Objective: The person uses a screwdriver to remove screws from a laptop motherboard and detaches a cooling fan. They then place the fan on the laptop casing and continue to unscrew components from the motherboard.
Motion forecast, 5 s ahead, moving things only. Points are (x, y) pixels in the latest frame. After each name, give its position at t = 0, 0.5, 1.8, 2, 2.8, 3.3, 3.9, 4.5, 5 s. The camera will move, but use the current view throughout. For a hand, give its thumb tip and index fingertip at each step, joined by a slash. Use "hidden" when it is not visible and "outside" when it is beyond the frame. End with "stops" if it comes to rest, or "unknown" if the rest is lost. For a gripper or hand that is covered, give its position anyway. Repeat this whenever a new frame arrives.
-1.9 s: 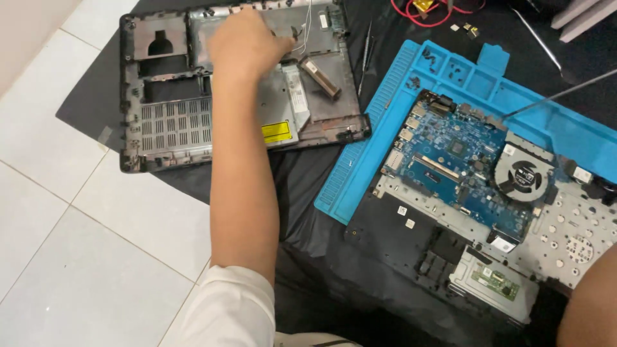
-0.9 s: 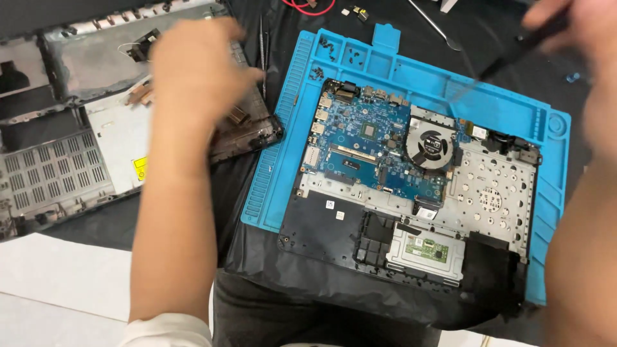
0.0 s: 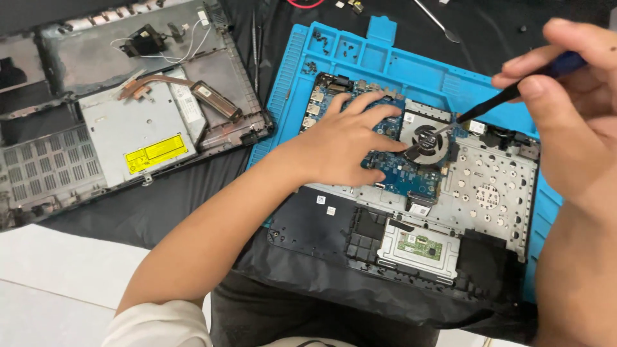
screwdriver with black and blue handle: (490, 104) (482, 113) (473, 118) (470, 119) (479, 105) (474, 110) (469, 108) (467, 105) (463, 103)
right hand: (540, 90)/(558, 44) (508, 98)/(538, 76) (502, 98)/(525, 66) (504, 106)/(516, 57) (521, 93)/(525, 37) (509, 98)/(504, 77) (525, 86)/(524, 57) (493, 95)/(507, 56) (501, 90)/(501, 66)

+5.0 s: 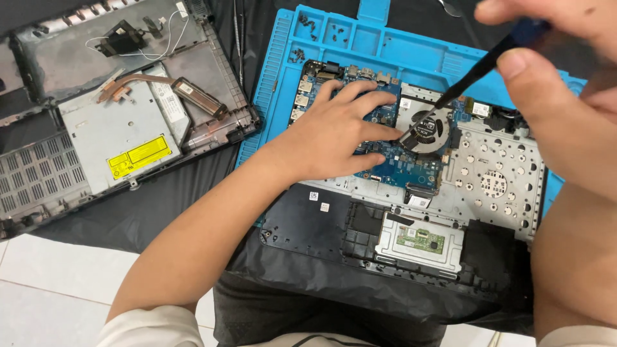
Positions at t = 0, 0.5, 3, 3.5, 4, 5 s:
screwdriver with black and blue handle: (465, 83) (457, 87) hidden (532, 118) (503, 125) (497, 129)
left hand: (378, 163)/(395, 138) (378, 164)/(396, 140) (361, 47)/(362, 32) (432, 161)/(439, 156) (430, 153)/(427, 147) (428, 158)/(422, 153)
right hand: (510, 65)/(508, 37) (487, 70)/(501, 21) unknown

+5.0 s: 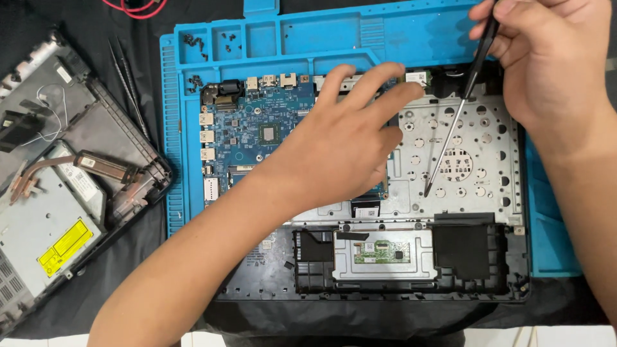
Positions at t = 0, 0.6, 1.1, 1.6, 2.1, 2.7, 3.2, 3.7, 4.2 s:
screwdriver with black and blue handle: (468, 91) (467, 93) (467, 96) (465, 96) (465, 99) (469, 98) (470, 95) (470, 97) (481, 88)
laptop cooling fan: hidden hidden hidden hidden hidden (367, 131) (355, 131) (352, 134) (356, 150)
left hand: (380, 160)/(372, 154) (384, 155)/(374, 157) (383, 155)/(373, 156) (385, 152)/(372, 155) (379, 164)/(363, 164) (357, 166)/(363, 140) (341, 171)/(364, 105) (335, 128)/(358, 101) (327, 151)/(348, 124)
right hand: (507, 10)/(502, 25) (505, 16)/(500, 23) (506, 19)/(500, 29) (504, 28)/(501, 37) (504, 26)/(499, 29) (504, 28)/(498, 20) (505, 24)/(505, 11) (505, 32)/(503, 16) (516, 30)/(506, 14)

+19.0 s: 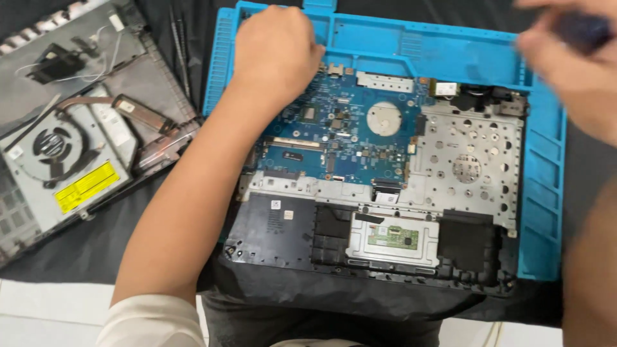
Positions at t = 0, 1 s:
left hand: (318, 48)/(302, 49) (355, 76)/(337, 65)

